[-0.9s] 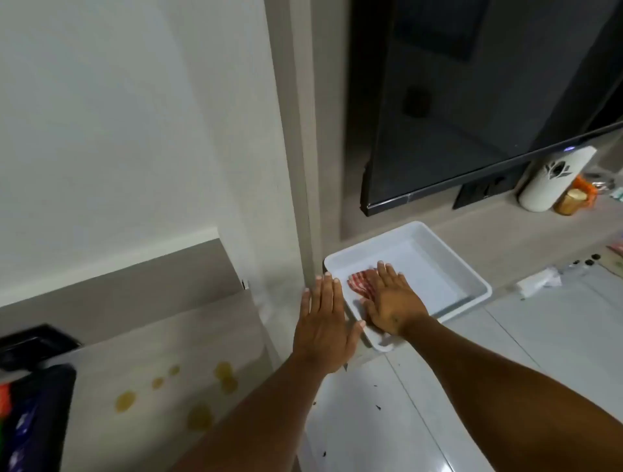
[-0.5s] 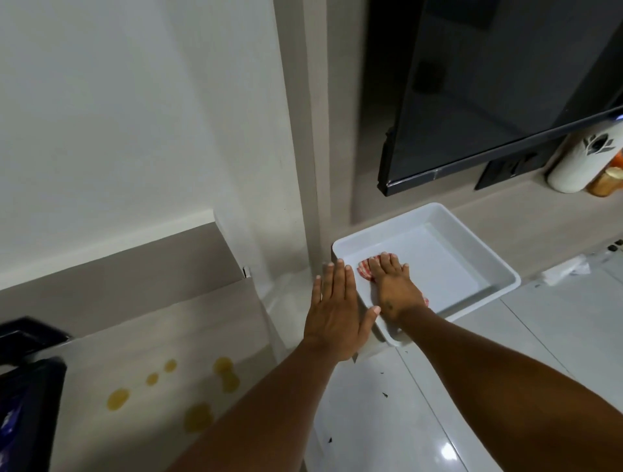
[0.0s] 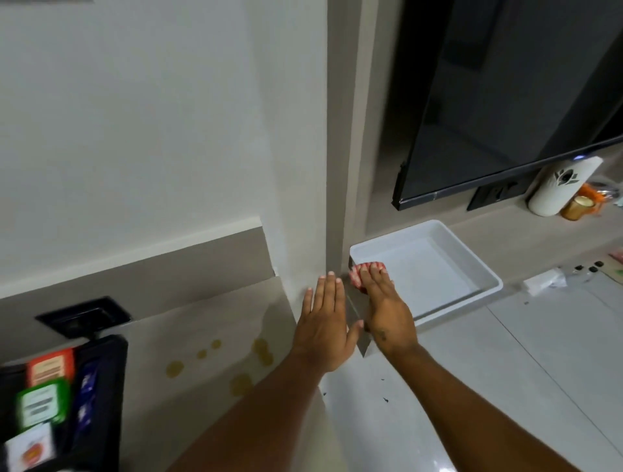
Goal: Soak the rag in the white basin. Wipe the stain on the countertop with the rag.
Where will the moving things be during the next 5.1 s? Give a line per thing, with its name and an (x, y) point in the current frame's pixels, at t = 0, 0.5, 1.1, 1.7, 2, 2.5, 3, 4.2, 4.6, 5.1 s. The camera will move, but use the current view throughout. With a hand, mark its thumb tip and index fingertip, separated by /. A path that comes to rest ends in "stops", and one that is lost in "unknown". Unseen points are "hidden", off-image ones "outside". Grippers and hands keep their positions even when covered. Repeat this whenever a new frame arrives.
red and white checked rag: (366, 274) (292, 448) (284, 416) (264, 368) (258, 334) (213, 327) (152, 347) (227, 404) (185, 396) (210, 405)
left hand: (360, 320)/(339, 281) outside/(181, 461) outside outside outside outside outside outside outside outside
right hand: (360, 300)/(363, 264) outside/(282, 435) (277, 432)/(279, 393) (242, 381)/(261, 353) (235, 338)/(255, 320) (199, 336)/(201, 323) (156, 359)/(142, 348) (242, 430)/(218, 404) (200, 415)/(174, 403) (222, 430)/(202, 408)

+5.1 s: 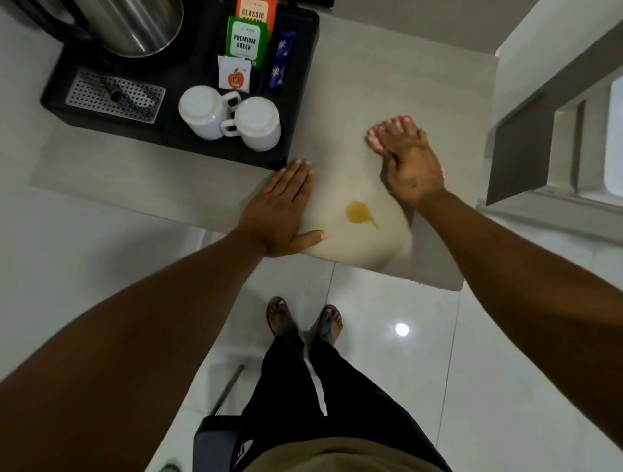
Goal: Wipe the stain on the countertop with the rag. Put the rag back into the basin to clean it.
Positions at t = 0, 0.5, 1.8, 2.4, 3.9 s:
red and white checked rag: (391, 135) (428, 188) (453, 200) (451, 148) outside
left hand: (324, 231)/(309, 171) (313, 249)/(296, 179) (316, 257)/(301, 182) (314, 243)/(299, 182) (581, 178)/(592, 113)
right hand: (392, 161)/(378, 136) (420, 210)/(414, 179) (437, 210)/(443, 192) (440, 166)/(437, 151) outside

